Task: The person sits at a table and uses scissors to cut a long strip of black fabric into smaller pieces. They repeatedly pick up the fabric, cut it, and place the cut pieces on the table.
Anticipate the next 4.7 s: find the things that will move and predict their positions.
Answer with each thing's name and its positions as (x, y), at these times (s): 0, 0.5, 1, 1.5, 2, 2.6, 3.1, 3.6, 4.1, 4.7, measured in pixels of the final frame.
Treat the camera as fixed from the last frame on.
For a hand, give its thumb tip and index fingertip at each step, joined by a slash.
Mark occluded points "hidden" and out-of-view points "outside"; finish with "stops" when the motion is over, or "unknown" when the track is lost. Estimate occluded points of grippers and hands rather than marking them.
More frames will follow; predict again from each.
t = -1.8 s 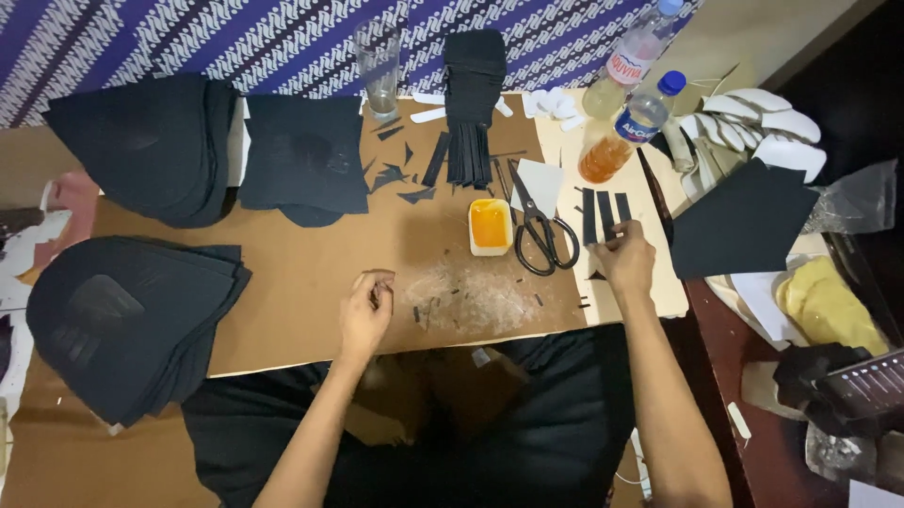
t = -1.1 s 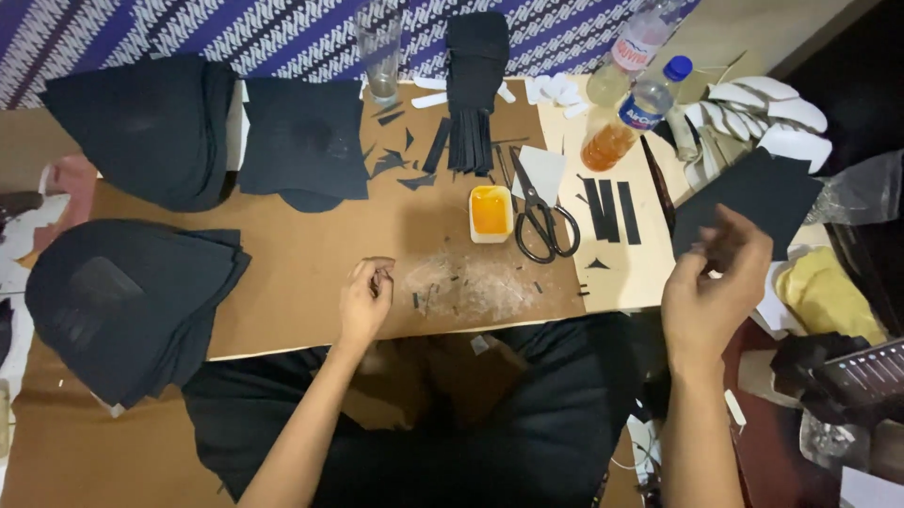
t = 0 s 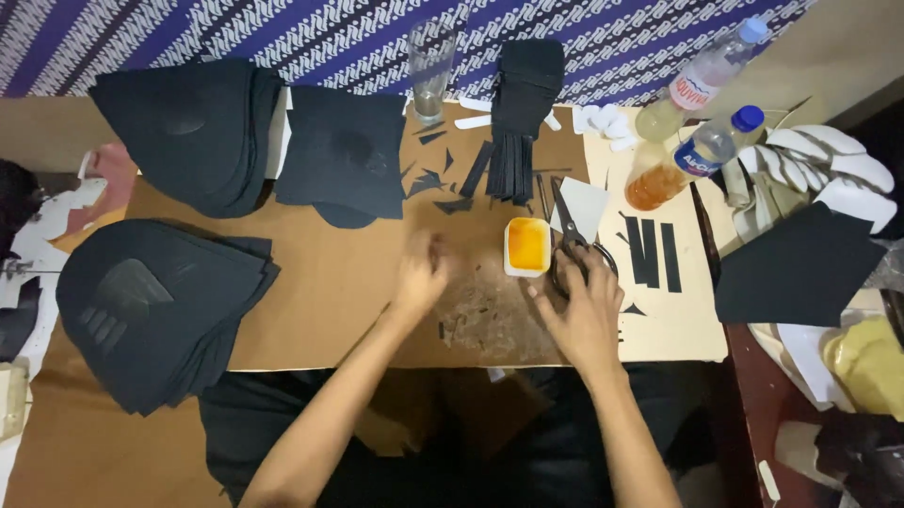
black fabric strip: (476, 169) (480, 163) (444, 167) (448, 321) (503, 322) (506, 323) (508, 324) (507, 323) (507, 324) (494, 328)
left hand: (446, 256)/(440, 235) (479, 183)/(468, 179) (424, 194)/(417, 210) (430, 337)/(432, 331) (484, 330)/(483, 315) (491, 336)/(498, 319) (492, 337)/(502, 321) (491, 337)/(503, 321) (490, 331)/(494, 319) (426, 303)/(432, 313)
right hand: (530, 293)/(556, 255) (540, 294)/(559, 262) (506, 266)/(526, 247) (531, 266)/(542, 265) (541, 274)/(553, 265) (576, 311)/(568, 308) (530, 343)/(521, 314) (543, 347)/(539, 330) (528, 345)/(526, 317) (513, 350)/(510, 318)

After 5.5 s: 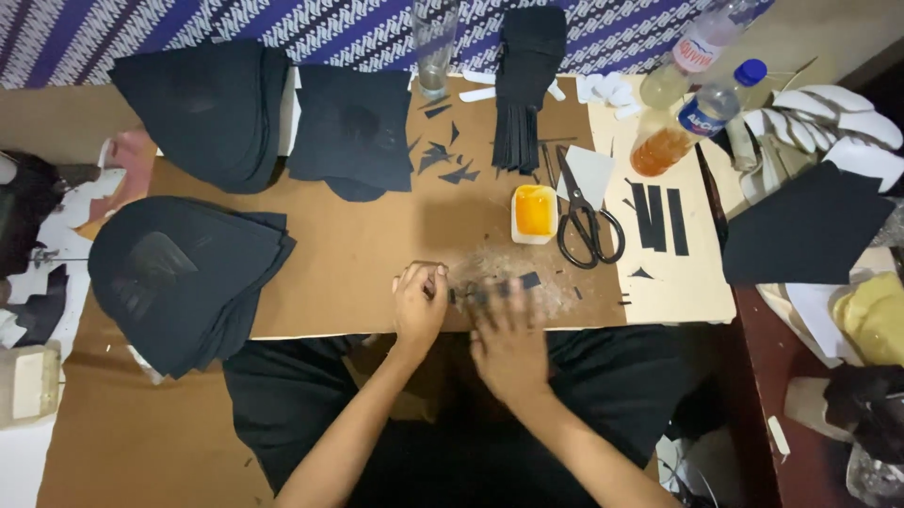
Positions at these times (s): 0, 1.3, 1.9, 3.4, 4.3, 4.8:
black fabric strip: (503, 288) (499, 288) (499, 289) (503, 290) (502, 290) (498, 344)
left hand: (440, 269)/(444, 278) (439, 269)/(442, 279) (440, 268)/(445, 287) (452, 281)/(455, 281) (453, 282)/(456, 282) (422, 267)/(432, 274)
right hand: (473, 335)/(470, 301) (479, 336)/(475, 311) (493, 329)/(486, 301) (542, 276)/(552, 252) (540, 277)/(549, 263) (551, 336)/(553, 295)

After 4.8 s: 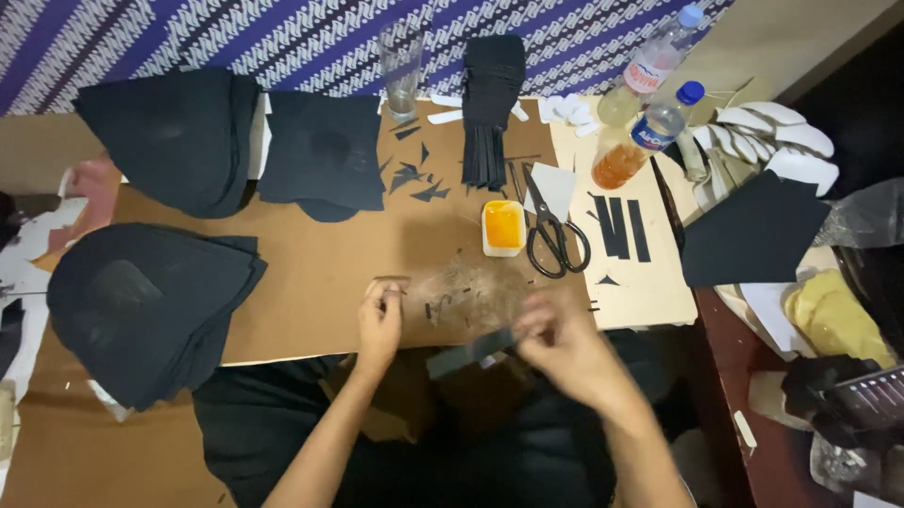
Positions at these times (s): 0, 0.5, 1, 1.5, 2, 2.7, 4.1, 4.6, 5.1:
black fabric strip: (472, 353) (696, 211) (655, 226) (655, 230) stops
black fabric strip: (606, 226) (606, 226) (606, 226) (606, 226) (606, 226) (606, 226) (606, 226) (602, 210) (602, 206)
left hand: (397, 283)/(406, 289) (396, 284)/(412, 288) (403, 280)/(415, 284) (401, 282)/(416, 284) (401, 282)/(416, 284) (504, 256)/(476, 211) (503, 255)/(487, 209) (506, 259)/(477, 203) (495, 273)/(464, 199)
right hand: (523, 342)/(524, 303) (707, 212)/(731, 208) (671, 252)/(687, 254) (672, 262)/(690, 259) (671, 268)/(687, 256) (538, 257)/(531, 236) (585, 239)/(599, 218) (603, 226)/(618, 205) (605, 220)/(625, 191)

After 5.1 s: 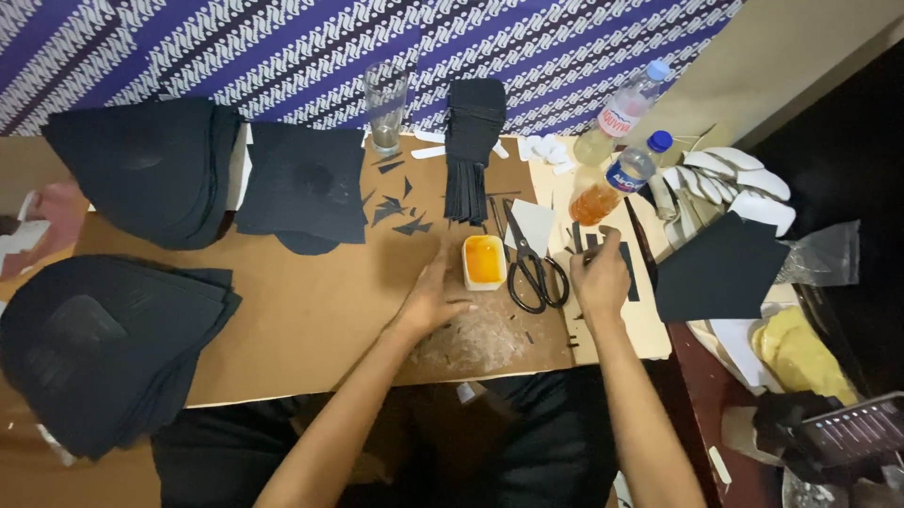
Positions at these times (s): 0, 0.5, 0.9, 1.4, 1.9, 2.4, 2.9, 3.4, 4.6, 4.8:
black-handled scissors: (527, 258) (527, 258) (527, 258) (527, 258) (527, 258) (527, 258) (527, 258) (527, 259) (456, 464) (458, 453)
black fabric strip: (579, 246) (489, 354) (456, 360) (456, 380) (449, 382) (436, 384) (456, 380) (432, 360) (423, 344) (424, 353)
left hand: (475, 311)/(445, 236) (484, 345)/(491, 342) (447, 362)/(447, 355) (450, 370)/(445, 357) (433, 365)/(433, 357) (445, 379)/(436, 364) (397, 336)/(456, 341) (428, 368)/(427, 357) (423, 376)/(422, 332) (420, 386)/(420, 338)
right hand: (582, 260)/(601, 232) (504, 370)/(532, 340) (466, 388)/(486, 371) (468, 410)/(486, 370) (478, 413)/(495, 372) (468, 415)/(483, 379) (481, 418)/(504, 389) (537, 306)/(544, 290) outside/(437, 496) outside/(436, 479)

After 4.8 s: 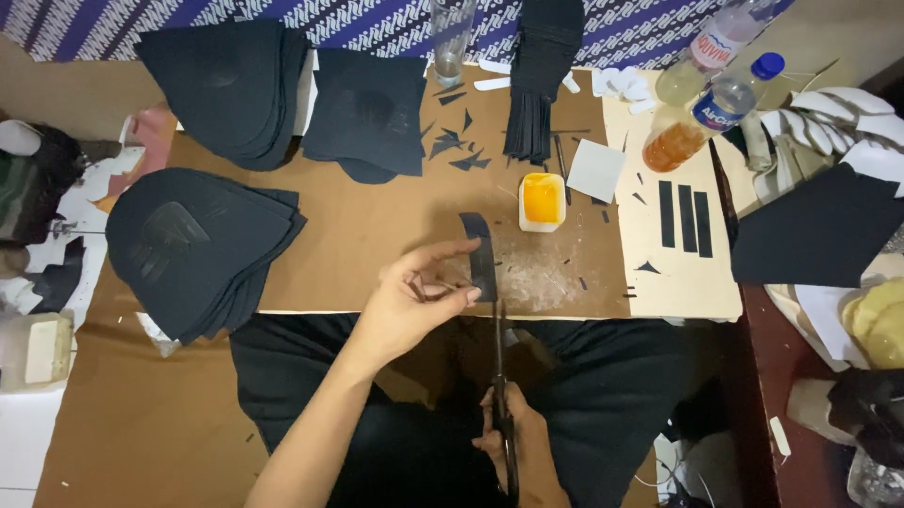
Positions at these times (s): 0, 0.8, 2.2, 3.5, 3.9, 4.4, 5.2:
black-handled scissors: (501, 385) (583, 287) (486, 372) (490, 362) stops
black fabric strip: (482, 257) (505, 301) (484, 251) (487, 259) stops
left hand: (473, 297)/(477, 250) (484, 370)/(501, 296) (476, 299)/(480, 222) (482, 310)/(483, 229) (481, 309)/(484, 229) stops
right hand: (471, 434)/(479, 401) (513, 324)/(552, 313) (467, 404)/(464, 391) (480, 403)/(464, 382) (478, 404)/(465, 389) (477, 402)/(467, 396) (472, 401)/(465, 399)

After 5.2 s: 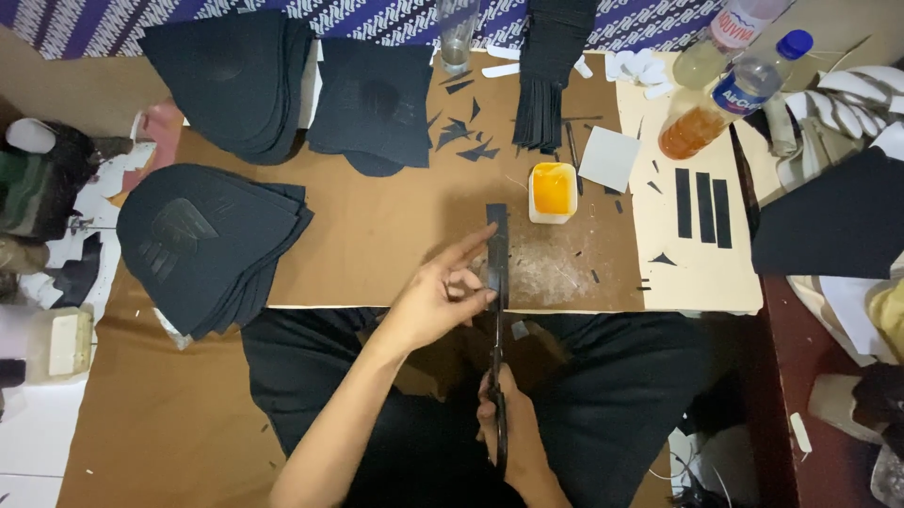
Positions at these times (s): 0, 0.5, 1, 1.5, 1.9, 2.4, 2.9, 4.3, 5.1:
black fabric strip: (497, 253) (497, 256) (498, 257) (498, 258) (498, 259) (499, 259) (496, 261) (497, 269) (502, 280)
left hand: (491, 297)/(494, 227) (491, 303)/(494, 231) (492, 304)/(495, 231) (492, 290)/(496, 232) (492, 298)/(496, 236) (493, 297)/(496, 235) (487, 283)/(493, 231) (489, 277)/(496, 235) (494, 292)/(499, 244)

